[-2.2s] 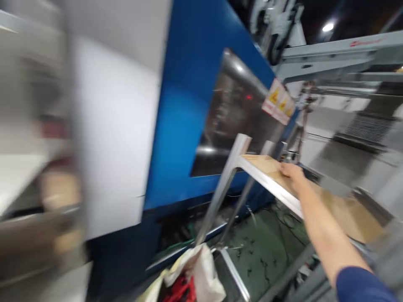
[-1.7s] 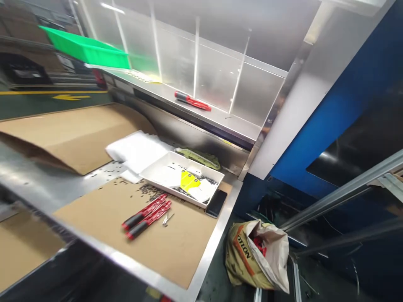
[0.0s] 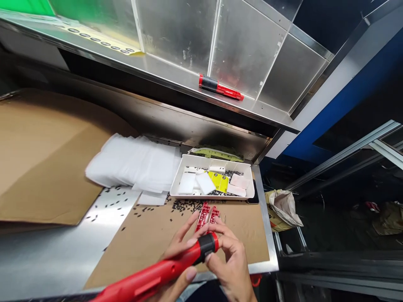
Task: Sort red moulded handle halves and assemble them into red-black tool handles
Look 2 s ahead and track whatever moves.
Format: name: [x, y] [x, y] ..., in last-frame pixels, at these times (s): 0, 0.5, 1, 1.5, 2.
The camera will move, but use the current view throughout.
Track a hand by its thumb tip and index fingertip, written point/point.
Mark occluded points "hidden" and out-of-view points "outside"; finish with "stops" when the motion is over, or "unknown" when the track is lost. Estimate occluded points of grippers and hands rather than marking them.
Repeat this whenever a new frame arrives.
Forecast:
red and black handle half: [161, 273] [167, 234] [186, 224] [192, 224] [168, 206]
left hand: [194, 263]/[196, 246] [188, 230]/[186, 204] [194, 218]/[196, 201] [193, 214]/[192, 209] [188, 213]/[175, 195]
right hand: [203, 254]/[197, 251] [215, 245]/[213, 237] [212, 238]/[200, 228] [206, 248]/[210, 244] [226, 221]/[225, 220]

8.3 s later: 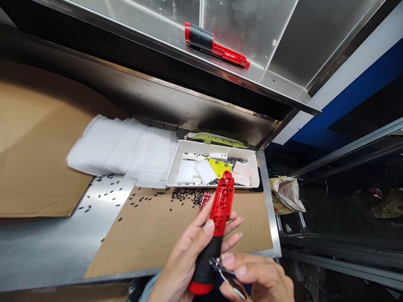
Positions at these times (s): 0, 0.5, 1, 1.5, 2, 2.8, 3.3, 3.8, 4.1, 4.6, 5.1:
red and black handle half: [215, 228] [199, 220] [175, 212] [172, 225] stops
red and black handle half: hidden [220, 222] [221, 222] [187, 208] [185, 218] [199, 244] [194, 213] [197, 207] [205, 222] [211, 234] [212, 235]
small metal clippers: hidden [256, 227] hidden hidden hidden hidden hidden [257, 232] [254, 243] [234, 267] [230, 273]
left hand: [212, 218]/[217, 198] [199, 214]/[197, 195] [184, 215]/[177, 202] [205, 206]/[206, 196] [215, 222]/[203, 198] [226, 238]/[209, 240] [203, 207]/[200, 199] [208, 211]/[201, 191] [203, 209]/[214, 206] [207, 222]/[217, 212] [211, 220]/[213, 210]

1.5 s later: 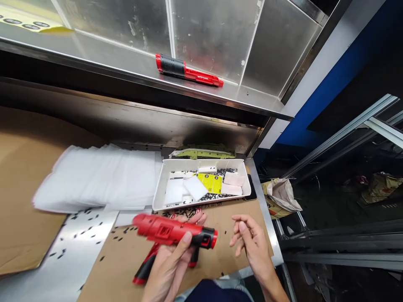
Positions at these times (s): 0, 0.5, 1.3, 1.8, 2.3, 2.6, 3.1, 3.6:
red and black handle half: [175, 232] [173, 243] [190, 268] [183, 236] [185, 229] [195, 244] [202, 255] [204, 255]
small metal clippers: hidden hidden hidden hidden [249, 242] [244, 255] [223, 286] [219, 293]
left hand: [194, 227]/[196, 215] [204, 242]/[192, 218] [217, 256]/[200, 262] [190, 229]/[188, 220] [196, 231]/[190, 211] [191, 231]/[203, 225] [197, 243]/[208, 230] [200, 240]/[204, 228]
right hand: [236, 224]/[226, 224] [214, 251]/[213, 251] [219, 240]/[223, 252] [232, 243]/[230, 255] [247, 235]/[240, 229] [249, 262]/[231, 258] outside/[234, 282] outside/[228, 294]

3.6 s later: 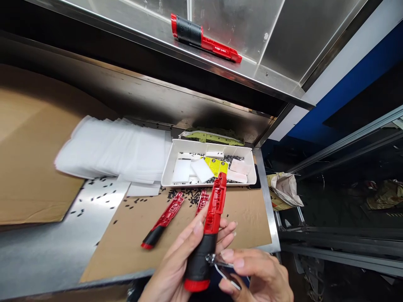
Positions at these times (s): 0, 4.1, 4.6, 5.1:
red and black handle half: [208, 232] [137, 220] [150, 214] [153, 206]
red and black handle half: [202, 202] [202, 202] [197, 217] [170, 210]
small metal clippers: [224, 269] [239, 223] [209, 225] hidden
left hand: [205, 217]/[209, 208] [151, 224]/[148, 203] [157, 212]/[152, 207] [189, 207]/[194, 195]
right hand: [225, 281]/[232, 271] [229, 220]/[223, 223] [193, 228]/[207, 234] [233, 209]/[221, 223]

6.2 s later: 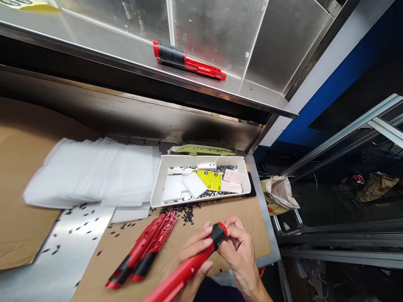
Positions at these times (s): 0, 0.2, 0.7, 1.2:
red and black handle half: [186, 268] [167, 262] [179, 238] [159, 231]
small metal clippers: hidden hidden [266, 253] [242, 252]
right hand: [213, 241]/[214, 246] [218, 250]/[220, 246] [245, 240]/[243, 249] [235, 256]/[234, 233]

